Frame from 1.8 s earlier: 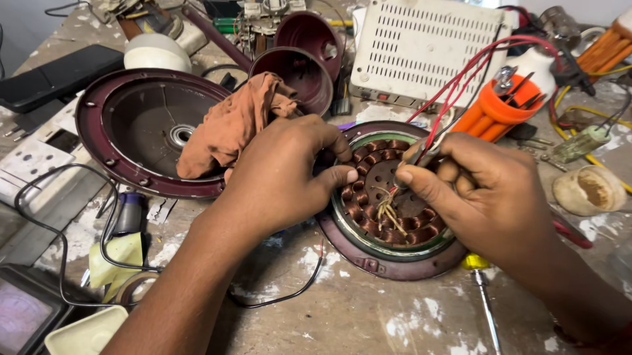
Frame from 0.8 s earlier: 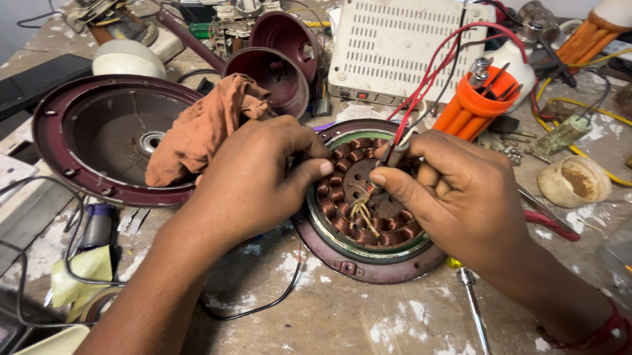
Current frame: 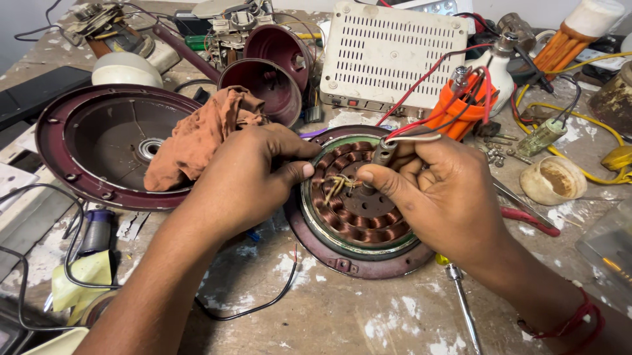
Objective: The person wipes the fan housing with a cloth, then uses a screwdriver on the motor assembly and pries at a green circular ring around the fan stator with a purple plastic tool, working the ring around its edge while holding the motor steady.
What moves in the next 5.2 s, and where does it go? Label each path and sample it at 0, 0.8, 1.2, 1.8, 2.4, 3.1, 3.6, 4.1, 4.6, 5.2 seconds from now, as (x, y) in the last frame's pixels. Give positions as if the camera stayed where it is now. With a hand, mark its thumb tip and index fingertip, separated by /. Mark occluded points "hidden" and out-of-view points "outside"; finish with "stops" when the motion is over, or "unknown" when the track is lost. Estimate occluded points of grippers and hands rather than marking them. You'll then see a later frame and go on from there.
fan stator with copper coils in maroon housing: (363, 200) (366, 201) (365, 202) (360, 205) (368, 211) (357, 214) (346, 220) (353, 221) (370, 212) (373, 214)
green metal ring: (363, 196) (363, 196) (363, 196) (363, 196) (363, 196) (363, 196) (351, 200) (349, 201) (359, 197) (358, 197)
yellow-handled screwdriver: (451, 269) (451, 269) (451, 269) (451, 269) (451, 269) (451, 269) (440, 298) (493, 234) outside (594, 147)
left hand: (309, 172)/(315, 151) (300, 211)/(311, 143) (305, 255)/(315, 138) (297, 246)/(305, 136) (304, 257)/(316, 138) (302, 282)/(302, 133) (291, 291)/(293, 138) (293, 293)/(304, 133) (345, 301)/(319, 127) (352, 299)/(342, 127)
right hand: (366, 172)/(385, 172) (431, 165)/(445, 168) (416, 168)/(427, 166) (423, 170)/(430, 172) (432, 194)/(472, 217) (514, 150)/(518, 145) (425, 288)/(469, 279) (485, 229)/(502, 242) (631, 120)/outside (558, 172)/(597, 107)

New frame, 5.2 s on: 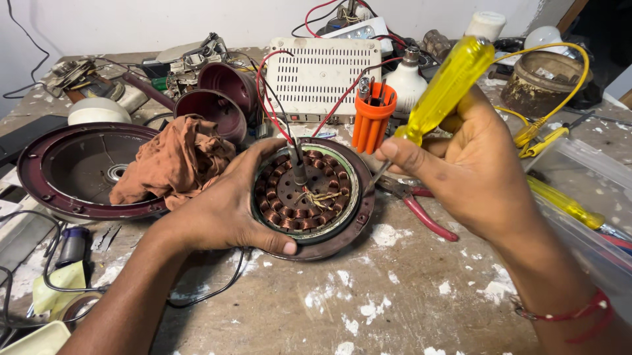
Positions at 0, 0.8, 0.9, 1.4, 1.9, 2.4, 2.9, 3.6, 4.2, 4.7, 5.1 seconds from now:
fan stator with copper coils in maroon housing: (307, 195) (302, 194) (301, 194) (293, 198) (287, 200) (290, 193) (299, 193) (293, 193) (296, 195) (290, 195) (291, 193)
yellow-handled screwdriver: (420, 123) (475, 183) (475, 183) (464, 141) (396, 180) hidden hidden hidden hidden hidden hidden
left hand: (294, 258)/(280, 135) (287, 255)/(272, 139) (287, 255)/(275, 140) (277, 256)/(264, 142) (270, 257)/(255, 146) (275, 247)/(262, 143) (283, 248)/(271, 133) (278, 248)/(268, 135) (280, 248)/(268, 144) (276, 256)/(262, 135) (279, 232)/(251, 144)
right hand: (396, 141)/(414, 98) (439, 200)/(455, 177) (441, 198)/(456, 174) (425, 135)/(435, 149) (375, 192)/(399, 171) (329, 155)/(341, 158) (338, 153)/(350, 158) (334, 154)/(347, 159) (341, 170)/(356, 172) (331, 162)/(352, 170) (339, 160)/(351, 166)

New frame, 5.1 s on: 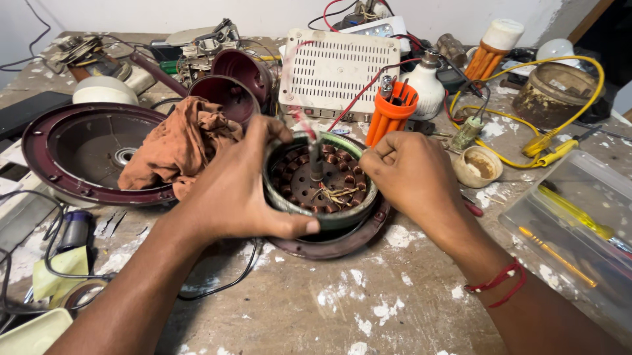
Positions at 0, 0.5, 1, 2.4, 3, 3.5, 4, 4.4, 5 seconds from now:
green metal ring: (321, 179) (323, 177) (316, 155) (146, 37) (290, 165) (434, 212) (512, 162) (515, 176) (395, 273)
left hand: (310, 232)/(279, 137) (311, 229)/(275, 133) (303, 210)/(252, 109) (55, 107)/(154, 59) (273, 275)/(195, 132) (321, 258)/(259, 104) (270, 308)/(267, 150) (248, 279)/(240, 168) (221, 221)/(215, 208)
right hand: (369, 158)/(380, 166) (375, 148)/(384, 159) (393, 113)/(377, 122) (303, 160)/(310, 95) (349, 175)/(361, 132) (477, 137)/(493, 117) (581, 88)/(558, 87) (485, 102)/(454, 108) (381, 224)/(375, 212)

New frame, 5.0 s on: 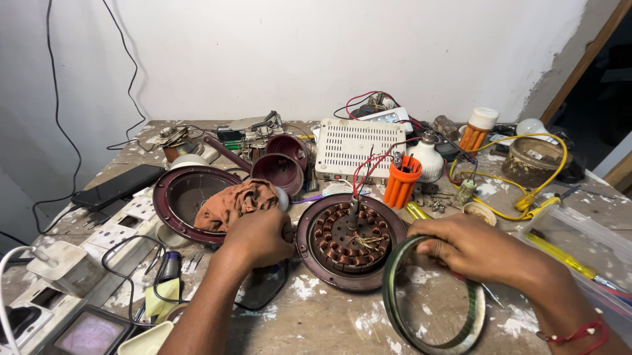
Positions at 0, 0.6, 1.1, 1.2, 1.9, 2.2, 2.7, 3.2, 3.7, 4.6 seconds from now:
green metal ring: (433, 294) (441, 293) (455, 301) (464, 302) (454, 294) stops
orange screwdriver bit holder: (401, 181) (401, 181) (401, 181) (401, 181) (401, 181) (401, 181) (401, 181) (401, 181) (401, 181) (364, 177)
purple plastic tool: (306, 200) (310, 198) (324, 194) (323, 194) (319, 193) (319, 188) (320, 189) (321, 193) (312, 195) (313, 198)
red test lead wire: (387, 152) (387, 152) (387, 152) (387, 152) (403, 135) (395, 137) (450, 123) (442, 151) stops
left hand: (289, 253)/(282, 244) (298, 204)/(289, 209) (307, 193)/(300, 199) (308, 194)/(301, 199) (298, 190)/(297, 193) (295, 191)/(292, 192) (299, 193)/(296, 195) (303, 196)/(299, 198) (284, 201)/(291, 196) (281, 206)/(289, 201)
right hand: (419, 251)/(412, 243) (415, 260)/(410, 244) (427, 270)/(425, 258) (436, 268)/(426, 250) (362, 171)/(356, 170) (346, 171)/(345, 171) (465, 106)/(466, 102) (518, 172)/(510, 167) (349, 161)/(348, 157) (363, 182)/(356, 160)

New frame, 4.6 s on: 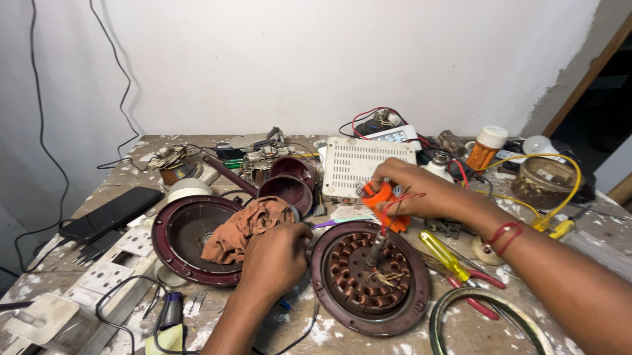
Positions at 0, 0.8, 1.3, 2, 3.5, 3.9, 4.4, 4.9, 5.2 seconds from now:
orange screwdriver bit holder: (386, 205) (519, 230) (498, 239) (500, 239) (494, 235) stops
purple plastic tool: (327, 224) (338, 231) (337, 233) (332, 232) (461, 234) hidden hidden hidden hidden
black test lead wire: (299, 339) (299, 339) (299, 339) (299, 339) (299, 339) (299, 339) (191, 345) (132, 295) (188, 268)
left hand: (299, 244)/(307, 237) (319, 246)/(318, 240) (318, 245)/(317, 237) (307, 242)/(307, 235) (304, 265)/(299, 256) (310, 339)/(291, 296) (290, 285)/(283, 271) (184, 189)/(182, 196) (272, 230)/(235, 200)
right hand: (387, 213)/(379, 188) (532, 230)/(548, 217) (498, 244)/(521, 236) (503, 220)/(521, 191) (493, 246)/(509, 239) (385, 307)/(412, 232) (364, 258)/(378, 245) (372, 260)/(393, 245) (372, 274)/(391, 257)

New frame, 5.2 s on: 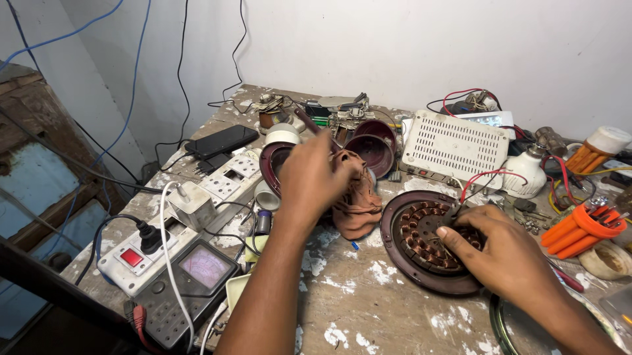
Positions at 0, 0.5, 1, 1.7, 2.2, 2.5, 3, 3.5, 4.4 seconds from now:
fan stator with copper coils in maroon housing: (434, 241) (435, 241) (435, 242) (442, 242) (448, 242) (451, 234) (455, 223) (471, 221) (501, 227)
green metal ring: (548, 330) (548, 330) (548, 330) (548, 330) (548, 330) (548, 330) (548, 330) (570, 336) (528, 299)
orange-brown cloth: (355, 199) (362, 177) (332, 159) (302, 168) stops
left hand: (356, 172)/(329, 140) (353, 168)/(346, 157) (333, 162)/(321, 145) (405, 284)/(415, 204) (409, 280)/(421, 198) (412, 272)/(418, 195) (413, 263)/(412, 184) (452, 252)/(437, 219) (464, 258)/(457, 247)
right hand: (440, 232)/(461, 225) (452, 226)/(470, 217) (463, 230)/(475, 217) (468, 305)/(480, 214) (475, 300)/(477, 219) (469, 290)/(479, 213) (497, 264)/(500, 208) (533, 289)/(530, 272) (529, 260)/(542, 246)

